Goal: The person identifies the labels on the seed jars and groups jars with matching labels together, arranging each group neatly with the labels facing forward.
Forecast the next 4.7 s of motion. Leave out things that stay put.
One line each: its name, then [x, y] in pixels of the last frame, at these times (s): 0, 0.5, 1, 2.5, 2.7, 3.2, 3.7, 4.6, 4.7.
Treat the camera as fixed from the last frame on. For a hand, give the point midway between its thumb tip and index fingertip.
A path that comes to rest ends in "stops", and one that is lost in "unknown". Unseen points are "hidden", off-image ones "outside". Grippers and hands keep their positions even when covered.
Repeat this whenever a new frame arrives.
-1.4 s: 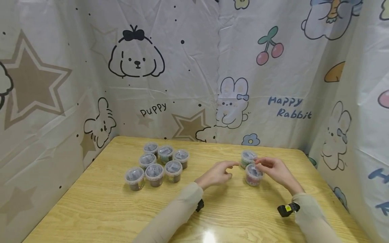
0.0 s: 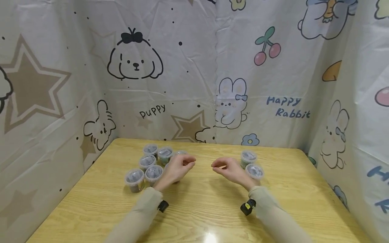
clear seed jar with yellow label: [174, 173] [174, 173] [174, 173] [188, 166] [191, 164] [200, 161] [205, 161] stops
left hand: [196, 160] [178, 158] [174, 167] [186, 166] [189, 163] [198, 160] [200, 157] [204, 156] [203, 156]
right hand: [211, 166] [198, 170] [184, 170] [191, 165] [195, 162] [204, 159] [209, 156] stops

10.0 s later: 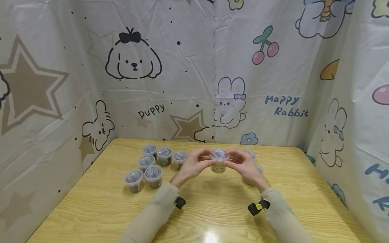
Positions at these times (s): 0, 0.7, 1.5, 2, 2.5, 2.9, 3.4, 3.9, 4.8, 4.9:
clear seed jar with yellow label: [219, 161] [236, 174] [249, 185] [258, 190] [261, 192] stops
left hand: [214, 158] [229, 171] [243, 183] [251, 187] [255, 188] [256, 190] [255, 189] [246, 180] [210, 169] [207, 169]
right hand: [224, 158] [240, 169] [255, 182] [264, 186] [267, 188] [268, 189] [267, 187] [262, 170] [235, 164] [232, 164]

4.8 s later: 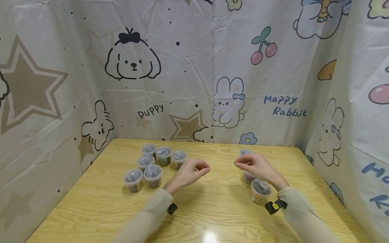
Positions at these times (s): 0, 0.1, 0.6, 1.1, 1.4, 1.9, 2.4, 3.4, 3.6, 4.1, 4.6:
clear seed jar with purple-pink label: [153, 176] [153, 176] [153, 176] [153, 176] [153, 176] [153, 176] [154, 176] [163, 171] [168, 169] [179, 169] [188, 169]
left hand: [209, 168] [206, 168] [194, 172] [173, 167] [163, 167] [155, 172] [155, 176] [162, 173] [167, 170] [177, 169] [184, 167]
right hand: [234, 163] [231, 163] [219, 167] [206, 172] [197, 174] [179, 174] [164, 173] [170, 167] [175, 166] [185, 165] [195, 167]

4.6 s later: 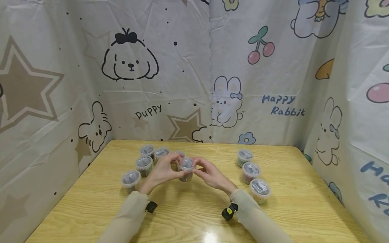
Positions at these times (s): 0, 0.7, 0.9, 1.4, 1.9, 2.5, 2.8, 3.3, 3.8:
clear seed jar with purple-pink label: [186, 169] [195, 164] [195, 163] [199, 165] [198, 162] [200, 165] [200, 163] [201, 160] [205, 161]
left hand: [183, 168] [193, 162] [194, 162] [193, 164] [196, 161] [196, 163] [196, 161] [199, 158] [201, 160]
right hand: [193, 168] [199, 162] [200, 161] [203, 162] [202, 160] [205, 161] [205, 160] [205, 158] [208, 159]

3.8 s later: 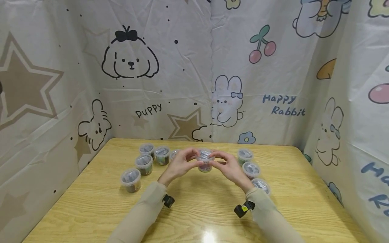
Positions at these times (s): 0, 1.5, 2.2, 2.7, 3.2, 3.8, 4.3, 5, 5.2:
clear seed jar with purple-pink label: [205, 161] [225, 166] [228, 170] stops
left hand: [201, 159] [222, 166] [225, 170] [225, 172] [225, 172] [226, 171] [216, 165] [193, 160] [186, 158]
right hand: [209, 158] [227, 166] [230, 171] [231, 174] [232, 172] [233, 171] [225, 166] [202, 167] [196, 166]

